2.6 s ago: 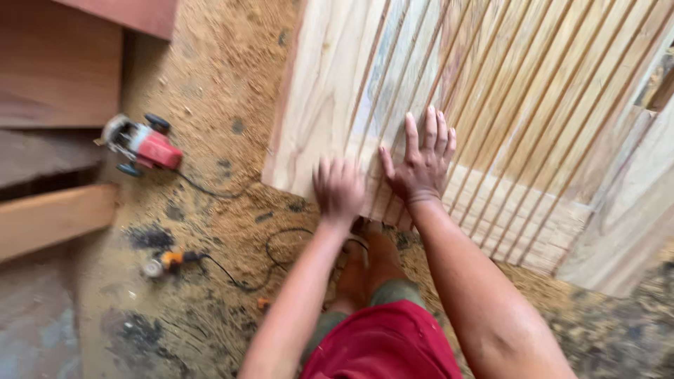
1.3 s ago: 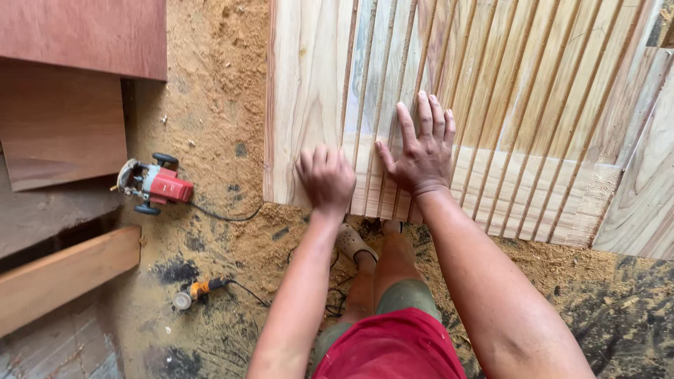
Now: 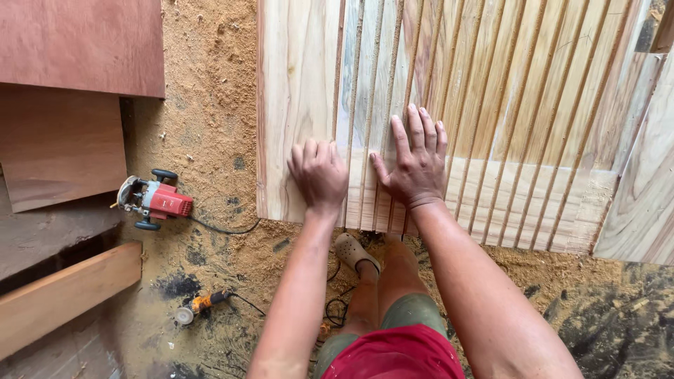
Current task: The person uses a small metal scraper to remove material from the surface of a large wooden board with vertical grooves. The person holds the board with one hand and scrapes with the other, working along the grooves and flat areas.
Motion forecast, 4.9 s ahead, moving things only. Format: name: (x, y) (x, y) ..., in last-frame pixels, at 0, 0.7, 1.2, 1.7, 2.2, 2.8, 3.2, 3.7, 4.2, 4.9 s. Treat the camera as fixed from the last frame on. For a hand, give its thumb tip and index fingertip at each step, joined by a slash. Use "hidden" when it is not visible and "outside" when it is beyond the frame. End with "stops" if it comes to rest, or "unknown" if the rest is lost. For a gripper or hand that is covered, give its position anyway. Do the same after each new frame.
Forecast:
left hand: (327, 132)/(329, 143) (326, 94)/(328, 105) (329, 129)/(330, 138) (330, 141)/(329, 149) (334, 193)/(333, 199) (335, 174)/(336, 185) (332, 201)/(329, 212) (333, 216)/(323, 206) (331, 212)/(330, 203) (334, 190)/(330, 186)

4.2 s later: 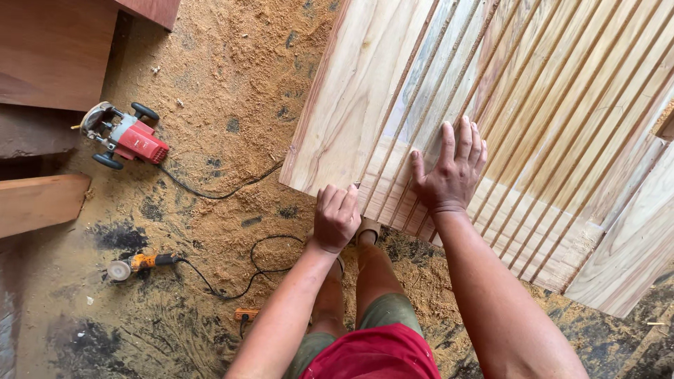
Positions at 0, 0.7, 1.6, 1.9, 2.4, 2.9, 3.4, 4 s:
small dark scraper: (356, 186) (364, 176) (375, 157) hidden hidden hidden hidden hidden
left hand: (352, 193)/(355, 185) (364, 173)/(362, 168) (377, 150)/(376, 149) (396, 103)/(397, 102) (397, 92)/(399, 89) (395, 98)/(398, 97) (395, 107)/(396, 108) (390, 116)/(390, 115)

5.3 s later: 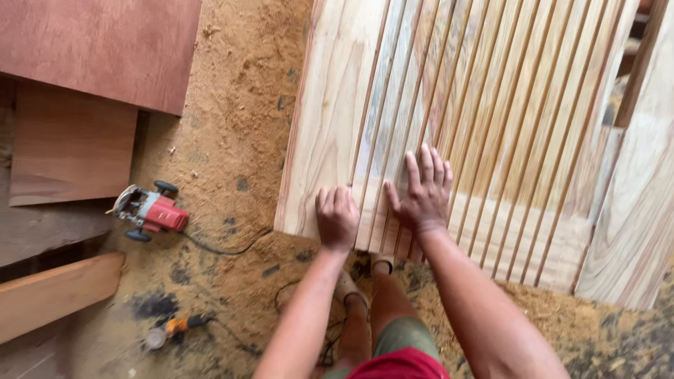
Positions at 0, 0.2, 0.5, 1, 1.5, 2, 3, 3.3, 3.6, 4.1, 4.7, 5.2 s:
small dark scraper: (350, 187) (343, 199) (351, 220) (359, 204) (368, 163) (368, 145) (387, 83) (376, 125) outside (406, 7) outside (361, 198)
left hand: (348, 183)/(347, 183) (343, 201)/(341, 204) (314, 197)/(313, 192) (349, 91)/(336, 61) (343, 76)/(328, 41) (345, 72)/(327, 35) (349, 69)/(329, 31) (350, 66)/(330, 28) (350, 65)/(329, 25) (351, 62)/(329, 25) (352, 63)/(331, 26) (350, 69)/(332, 31)
right hand: (389, 179)/(411, 150) (386, 179)/(409, 149) (375, 208)/(390, 199) (356, 211)/(362, 204) (366, 170)/(374, 162) (365, 155)/(374, 142) (387, 103)/(393, 84) (378, 130)/(384, 113) (407, 19)/(408, 4) (405, 24)/(406, 6) outside (361, 196)/(367, 185)

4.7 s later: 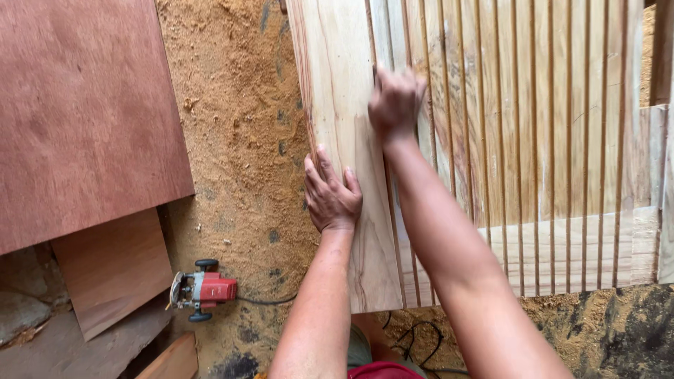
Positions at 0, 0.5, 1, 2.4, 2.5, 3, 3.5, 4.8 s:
small dark scraper: (375, 72) (405, 292) (407, 312) (399, 233) (396, 202) (383, 158) (380, 112) (362, 50)
left hand: (348, 170)/(316, 147) (347, 174)/(319, 151) (349, 178)/(321, 155) (353, 182)/(323, 157) (351, 181)/(322, 156) (347, 176)/(314, 152) (324, 112)/(341, 141) outside
right hand: (382, 81)/(376, 74) (404, 289)/(406, 278) (406, 309)/(409, 301) (402, 231)/(399, 222) (401, 200)/(397, 198) (385, 157)/(385, 150) (380, 109)/(382, 104) (364, 63)/(361, 63)

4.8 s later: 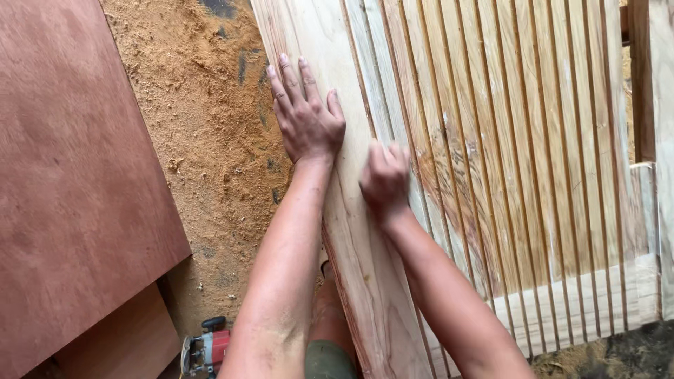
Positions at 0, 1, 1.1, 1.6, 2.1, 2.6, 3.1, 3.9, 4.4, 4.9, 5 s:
small dark scraper: (373, 144) hidden hidden (362, 90) (367, 112) (361, 68) (373, 82) outside outside outside outside
left hand: (328, 90)/(296, 58) (326, 92)/(292, 56) (326, 93)/(293, 58) (326, 94)/(293, 58) (327, 94)/(293, 57) (336, 95)/(301, 58) outside outside outside outside outside
right hand: (376, 157)/(372, 157) (357, 105)/(358, 113) (352, 82)/(354, 87) (367, 107)/(365, 115) (373, 128)/(371, 124) (370, 82)/(368, 79) (377, 82)/(375, 78) outside outside outside outside

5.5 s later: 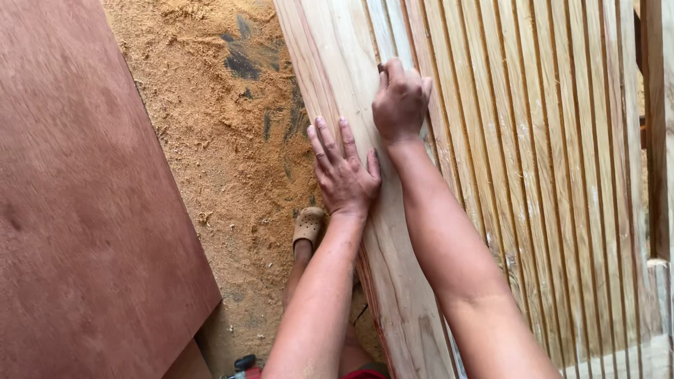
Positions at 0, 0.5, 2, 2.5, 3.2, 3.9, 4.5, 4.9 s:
small dark scraper: (381, 68) (381, 79) (394, 140) (428, 237) (463, 363) (476, 347) (477, 359) hidden
right hand: (386, 81)/(385, 83) (386, 91)/(382, 97) (402, 159)/(400, 152) (429, 248)/(426, 235) (464, 365)/(469, 364) (477, 351)/(483, 350) (476, 346)/(480, 348) (458, 300)/(459, 300)

